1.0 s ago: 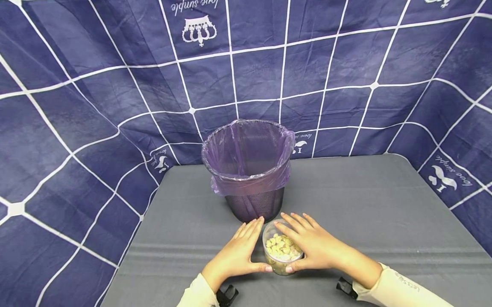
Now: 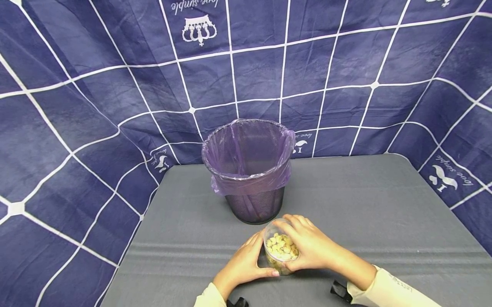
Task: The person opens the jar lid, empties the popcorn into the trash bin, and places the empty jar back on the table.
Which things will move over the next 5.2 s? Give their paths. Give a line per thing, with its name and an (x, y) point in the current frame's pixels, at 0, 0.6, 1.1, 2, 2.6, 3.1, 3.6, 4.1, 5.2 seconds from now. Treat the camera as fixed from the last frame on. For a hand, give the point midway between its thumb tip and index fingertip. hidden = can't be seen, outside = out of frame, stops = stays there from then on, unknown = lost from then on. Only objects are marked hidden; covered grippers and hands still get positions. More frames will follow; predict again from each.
clear plastic jar: (282, 252) (278, 242) (274, 242) stops
yellow popcorn: (282, 250) (277, 244) (271, 244) stops
right hand: (277, 247) (277, 239) (278, 239) (282, 250) (276, 238) (277, 247) (278, 236) stops

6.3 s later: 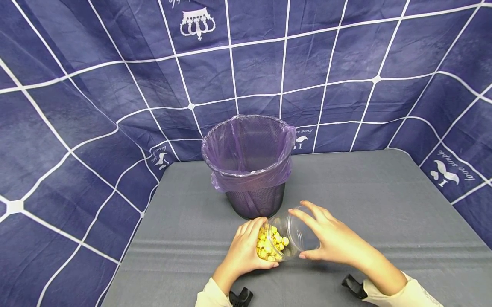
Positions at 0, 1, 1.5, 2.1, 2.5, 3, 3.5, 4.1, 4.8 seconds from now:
clear plastic jar: (276, 240) (278, 240) (279, 241) (278, 241) (278, 241) (278, 241) (278, 241) (276, 239) (270, 230)
clear round jar lid: (299, 234) (343, 225) stops
yellow popcorn: (271, 243) (273, 243) (273, 244) (273, 244) (274, 245) (273, 245) (273, 245) (271, 243) (267, 230)
left hand: (270, 246) (271, 246) (272, 246) (271, 247) (271, 248) (271, 247) (271, 247) (269, 245) (259, 236)
right hand: (295, 236) (334, 229) (333, 221) (325, 184) (318, 172) (307, 149) (295, 139) (286, 142) (286, 142)

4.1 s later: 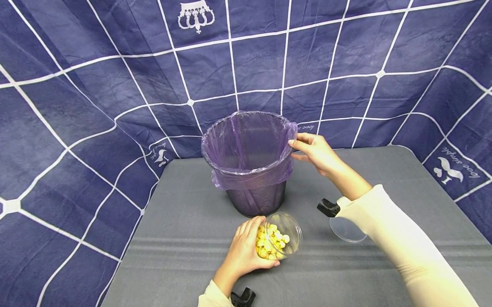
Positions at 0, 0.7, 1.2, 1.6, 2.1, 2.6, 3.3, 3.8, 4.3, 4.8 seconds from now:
clear plastic jar: (277, 238) (271, 230) (256, 200) (249, 126) (244, 89) (233, 101) (232, 105) (230, 98) (231, 95) (233, 106)
yellow popcorn: (271, 241) (268, 229) (252, 197) (242, 134) (236, 102) (234, 110) (241, 119) (258, 188) stops
left hand: (270, 244) (260, 236) (242, 204) (235, 134) (234, 92) (229, 99) (231, 105) (242, 100) (240, 96) (231, 105)

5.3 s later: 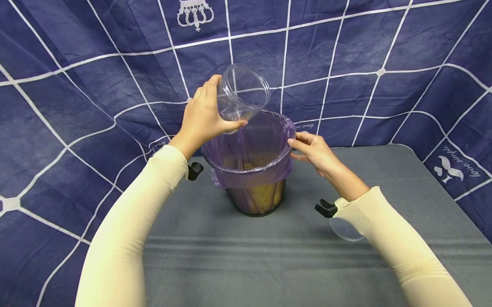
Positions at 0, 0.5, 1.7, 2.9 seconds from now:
clear plastic jar: (241, 97) (248, 108) (286, 198) (284, 227)
left hand: (229, 99) (239, 109) (275, 203) (277, 229)

